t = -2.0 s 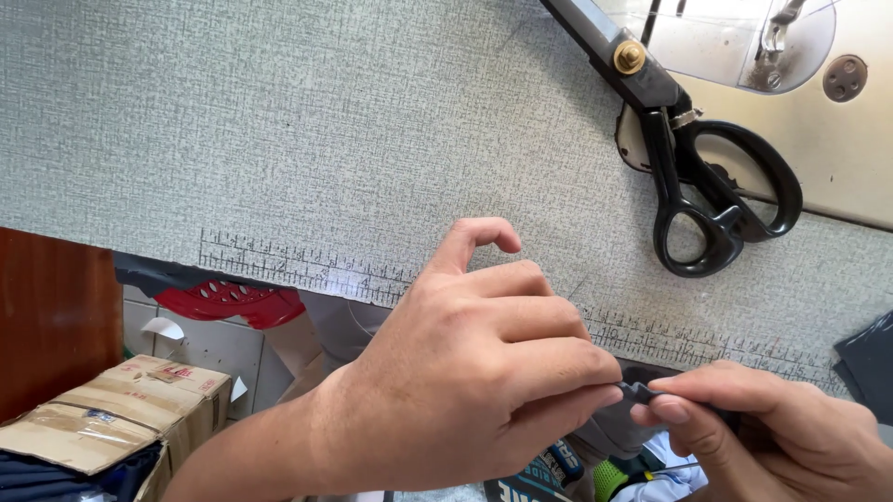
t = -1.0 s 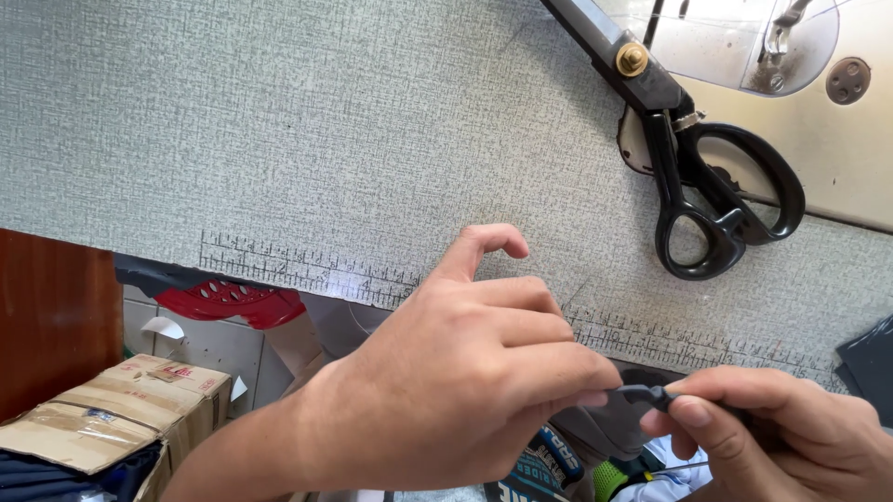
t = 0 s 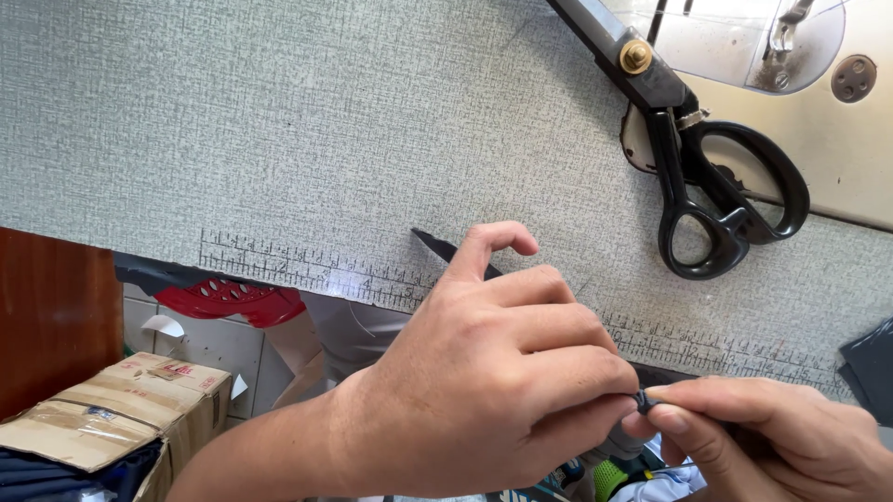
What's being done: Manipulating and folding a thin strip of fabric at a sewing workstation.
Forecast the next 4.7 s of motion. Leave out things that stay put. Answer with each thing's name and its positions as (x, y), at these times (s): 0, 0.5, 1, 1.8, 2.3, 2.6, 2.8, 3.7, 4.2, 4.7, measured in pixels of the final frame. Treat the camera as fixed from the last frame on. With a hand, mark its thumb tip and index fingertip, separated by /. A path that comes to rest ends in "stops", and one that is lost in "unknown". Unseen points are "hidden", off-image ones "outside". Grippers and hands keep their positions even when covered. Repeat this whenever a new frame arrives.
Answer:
thin dark gray fabric strip: (642, 400) (641, 390) (635, 392) (650, 398) (642, 398) (631, 398) (633, 399) (626, 393) (636, 397) (645, 421)
left hand: (644, 387)/(618, 394) (623, 356)/(609, 383) (625, 363)/(601, 385) (650, 356)/(592, 385) (621, 338)/(571, 390) (590, 339)/(555, 385) (638, 380)/(577, 389) (591, 348)/(547, 397) (616, 348)/(569, 403) (618, 359)/(594, 390)
right hand: (658, 406)/(656, 392) (655, 380)/(654, 382) (655, 394)/(651, 385) (652, 421)/(676, 374) (641, 401)/(667, 363) (670, 436)/(646, 375) (670, 399)/(647, 377) (658, 389)/(646, 381) (656, 400)/(636, 384) (615, 442)/(633, 396)

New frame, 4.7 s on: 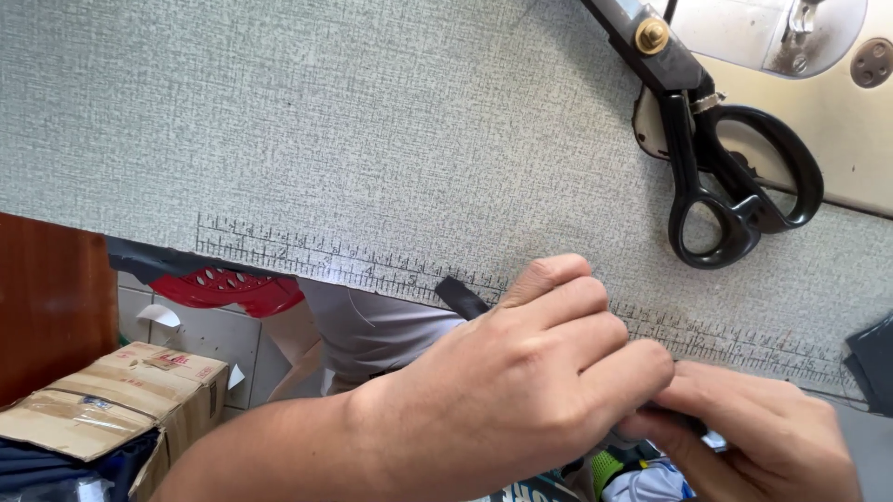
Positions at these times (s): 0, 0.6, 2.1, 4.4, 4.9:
thin dark gray fabric strip: (659, 413) (643, 399) hidden (469, 332) (494, 322)
left hand: (637, 350)/(610, 382) (620, 346)/(566, 407) (642, 345)/(627, 387) unknown
right hand: (624, 434)/(643, 388) (646, 392)/(654, 395) (655, 367)/(653, 328) (854, 479)/(844, 466) (865, 481)/(854, 448)

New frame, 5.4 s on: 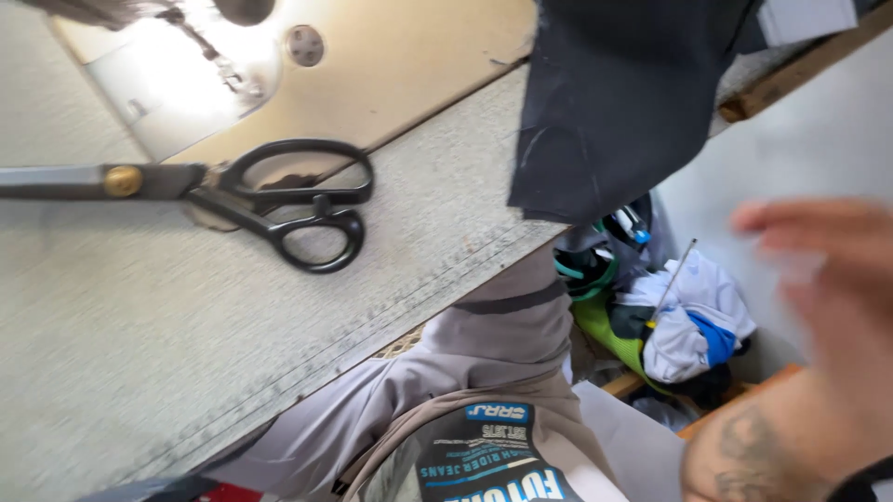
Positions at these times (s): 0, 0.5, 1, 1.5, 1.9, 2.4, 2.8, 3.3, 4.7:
thin dark gray fabric strip: (375, 385) (303, 452) (299, 443) (339, 443) (332, 410) (326, 444) (359, 439) (352, 427) (258, 436)
right hand: (772, 274)/(750, 246) (343, 433)/(341, 416) (354, 406)/(356, 392) (373, 398)/(378, 390) (364, 379)/(369, 364) (362, 397)/(381, 396) (395, 353)/(377, 332) (383, 370)/(401, 383) (381, 398)/(359, 380)

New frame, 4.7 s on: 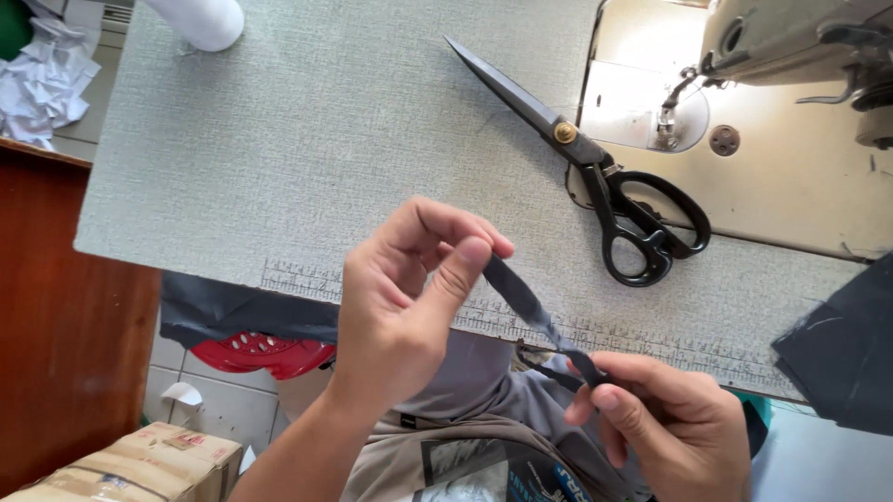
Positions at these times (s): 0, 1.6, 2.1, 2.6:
thin dark gray fabric strip: (555, 339) (531, 217) (530, 224) (530, 229)
right hand: (602, 386)/(581, 361) (658, 440)/(656, 424) unknown

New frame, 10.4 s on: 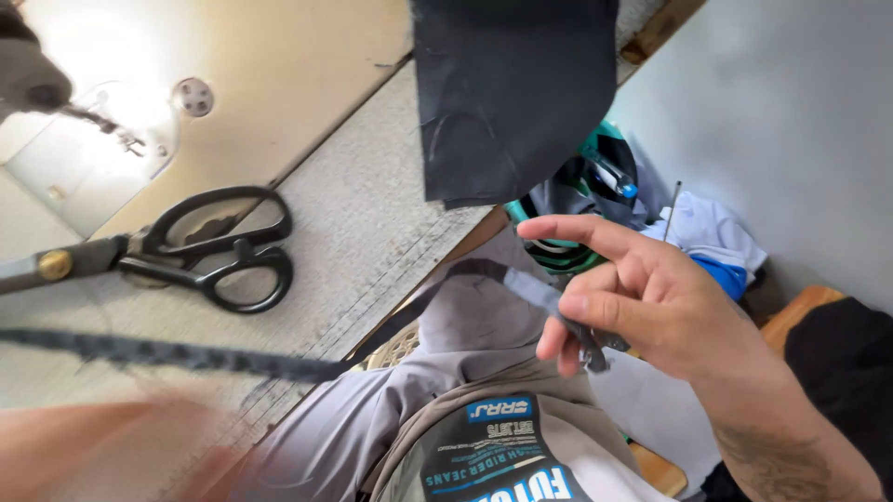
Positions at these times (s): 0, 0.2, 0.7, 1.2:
thin dark gray fabric strip: (279, 367) (184, 374) outside outside
left hand: (537, 493)/(558, 460) (568, 427)/(585, 417) (458, 443)/(462, 414) (488, 465)/(477, 426)
right hand: (564, 295)/(524, 235) (507, 337)/(458, 272) (544, 432)/(520, 360) (547, 391)/(527, 373)

